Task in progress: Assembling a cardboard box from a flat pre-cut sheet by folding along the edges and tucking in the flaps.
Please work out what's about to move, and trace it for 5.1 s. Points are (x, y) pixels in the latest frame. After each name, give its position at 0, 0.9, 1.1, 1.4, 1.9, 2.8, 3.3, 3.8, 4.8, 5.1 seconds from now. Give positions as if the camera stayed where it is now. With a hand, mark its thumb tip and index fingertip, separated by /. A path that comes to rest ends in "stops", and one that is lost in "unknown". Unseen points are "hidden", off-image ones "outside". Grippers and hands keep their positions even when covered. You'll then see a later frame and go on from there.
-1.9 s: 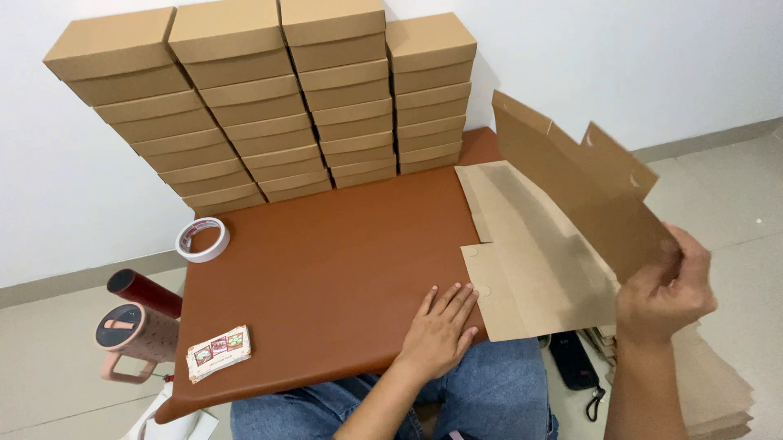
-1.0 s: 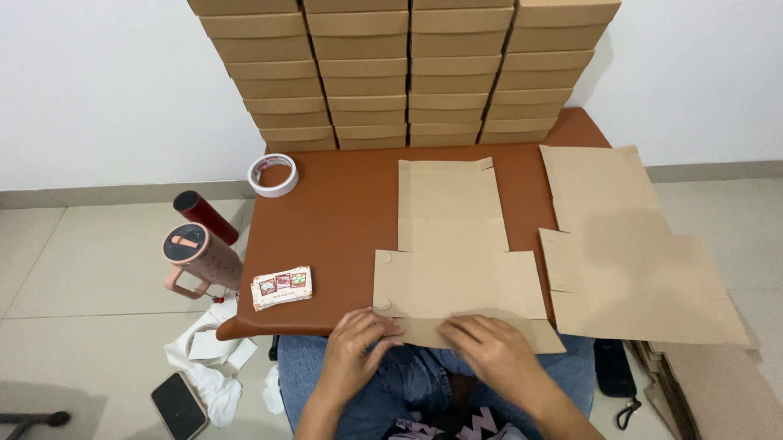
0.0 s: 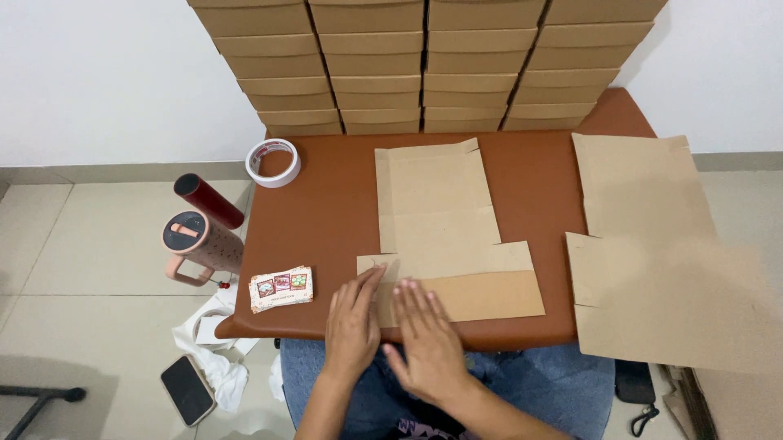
pre-cut brown cardboard box sheet: (440, 238) (447, 270) (446, 257) (442, 253) (444, 249) (449, 296) (447, 249) (447, 251) (438, 252) (452, 253)
left hand: (373, 301)/(381, 268) (367, 324)/(376, 317) (373, 280)/(359, 279) (377, 280)/(354, 239) (391, 275)/(376, 223) (384, 313)/(401, 297) (399, 261)/(368, 232) (397, 251)/(381, 193) (385, 226)/(396, 210) (390, 216)/(389, 187)
right hand: (385, 347)/(396, 290) (530, 335)/(524, 316) (503, 272)/(528, 233) (479, 279)/(486, 248) (437, 288)/(428, 258) (502, 326)/(490, 295) (503, 268)/(505, 235) (429, 268)/(413, 262) (480, 244)/(456, 214) (412, 230)/(398, 209)

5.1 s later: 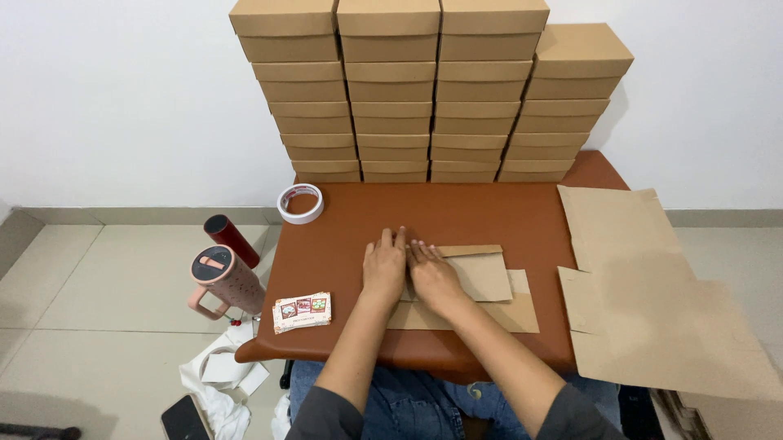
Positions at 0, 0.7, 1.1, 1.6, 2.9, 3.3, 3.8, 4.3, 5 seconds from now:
pre-cut brown cardboard box sheet: (455, 287) (449, 289) (429, 256) (425, 256) (420, 245) (416, 245) (439, 272) stops
left hand: (400, 254)/(400, 229) (396, 246)/(396, 240) (343, 221)/(342, 223) (365, 270)/(366, 244) (420, 273)/(420, 265) (414, 270)/(422, 266) (465, 325)/(425, 284) (452, 313)/(428, 274) (471, 338)/(452, 293)
right hand: (420, 266)/(408, 248) (481, 327)/(476, 299) (428, 322)/(411, 309) (506, 306)/(502, 294) (457, 294)/(436, 288) (471, 282)/(463, 275) (461, 355)/(465, 341) (499, 347)/(512, 306) (486, 322)/(526, 265)

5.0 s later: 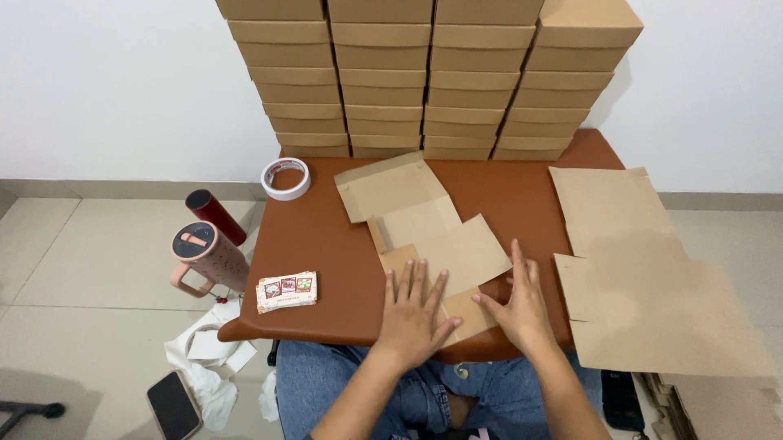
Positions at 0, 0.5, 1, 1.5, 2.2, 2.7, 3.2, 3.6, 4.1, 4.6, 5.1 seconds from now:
pre-cut brown cardboard box sheet: (425, 248) (418, 262) (418, 258) (419, 265) (419, 261) (420, 263) (419, 266) (420, 233) (415, 233) (412, 232) (402, 231)
left hand: (460, 317)/(442, 272) (467, 341)/(427, 274) (463, 316)/(387, 251) (404, 259)/(365, 226) (421, 249)/(374, 197) (401, 190)/(368, 176) (384, 286)/(404, 260) (417, 275)/(421, 267) (450, 266)/(449, 262) (447, 267)/(448, 268) (463, 277)/(465, 282)
right hand: (476, 300)/(518, 243) (454, 313)/(456, 283) (451, 253)/(444, 226) (440, 234)/(440, 228) (406, 210)/(413, 189) (393, 183)/(402, 165) (490, 326)/(502, 289) (531, 222)/(535, 192) (512, 293)/(505, 290) (512, 291)/(519, 288) (481, 275)/(477, 275)

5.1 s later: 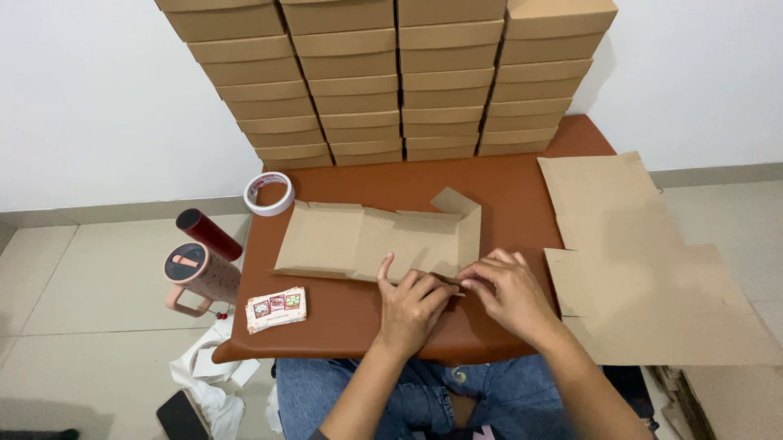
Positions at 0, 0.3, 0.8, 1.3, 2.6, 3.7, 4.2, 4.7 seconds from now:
pre-cut brown cardboard box sheet: (385, 244) (382, 247) (381, 248) (379, 249) (375, 255) (395, 249) (418, 254) (407, 268)
left hand: (449, 287)/(453, 292) (457, 294)/(452, 305) (453, 293)/(446, 308) (454, 293)/(446, 311) (451, 293)/(446, 305) (440, 306)/(438, 312) (407, 321)/(415, 304) (413, 361)/(414, 359)
right hand: (469, 283)/(466, 283) (466, 286)/(464, 289) (464, 290)/(465, 289) (461, 289)/(464, 291) (465, 286)/(461, 293) (512, 259)/(484, 263) (461, 340)/(459, 340) (465, 336)/(456, 330)

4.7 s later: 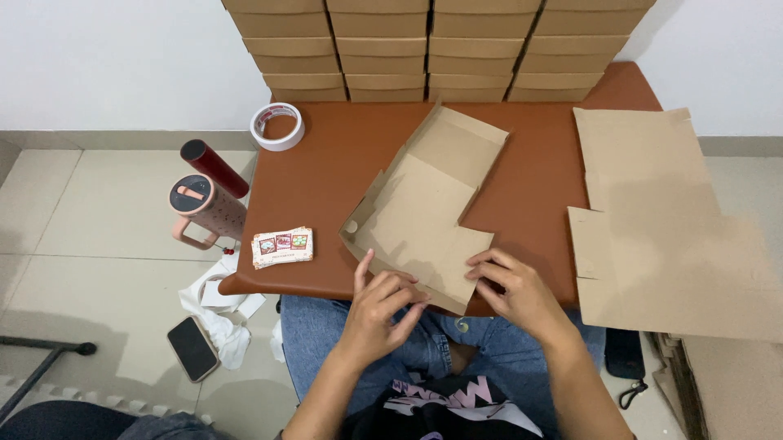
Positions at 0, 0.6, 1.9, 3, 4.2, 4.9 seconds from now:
pre-cut brown cardboard box sheet: (425, 210) (433, 197) (437, 199) (430, 196) (430, 197) (439, 200)
left hand: (423, 304)/(425, 303) (421, 270)/(419, 269) (389, 266)/(394, 260) (386, 261)/(385, 263) (383, 257)/(386, 261) (395, 284)/(389, 258)
right hand: (478, 285)/(469, 278) (461, 272)/(457, 276) (410, 279)/(412, 285) (397, 275)/(403, 282) (394, 270)/(403, 278) (409, 271)/(408, 269)

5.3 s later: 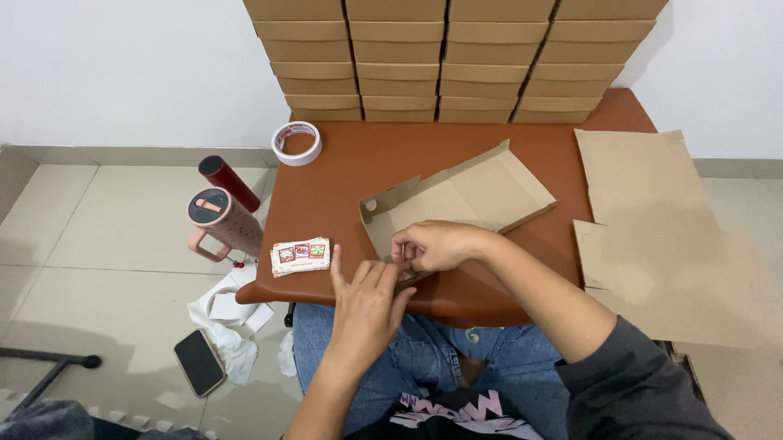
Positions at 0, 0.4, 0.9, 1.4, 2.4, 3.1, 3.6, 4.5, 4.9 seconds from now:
pre-cut brown cardboard box sheet: (453, 208) (449, 210) (455, 215) (459, 221) (458, 222) (452, 224) (449, 226) (464, 225) (444, 214)
left hand: (414, 289)/(399, 278) (402, 276)/(401, 279) (437, 269)/(442, 269) (440, 267)/(445, 275) (446, 270)/(444, 280) (447, 272)/(445, 281) (445, 268)/(441, 282) (439, 265)/(438, 264) (449, 263)/(441, 258)
right hand: (411, 272)/(407, 267) (441, 235)/(432, 244) (492, 248)/(495, 248) (456, 261)/(460, 263) (453, 260)/(455, 265) (455, 259)/(457, 264) (448, 265)/(453, 267) (453, 255)/(438, 259) (472, 265)/(464, 260)

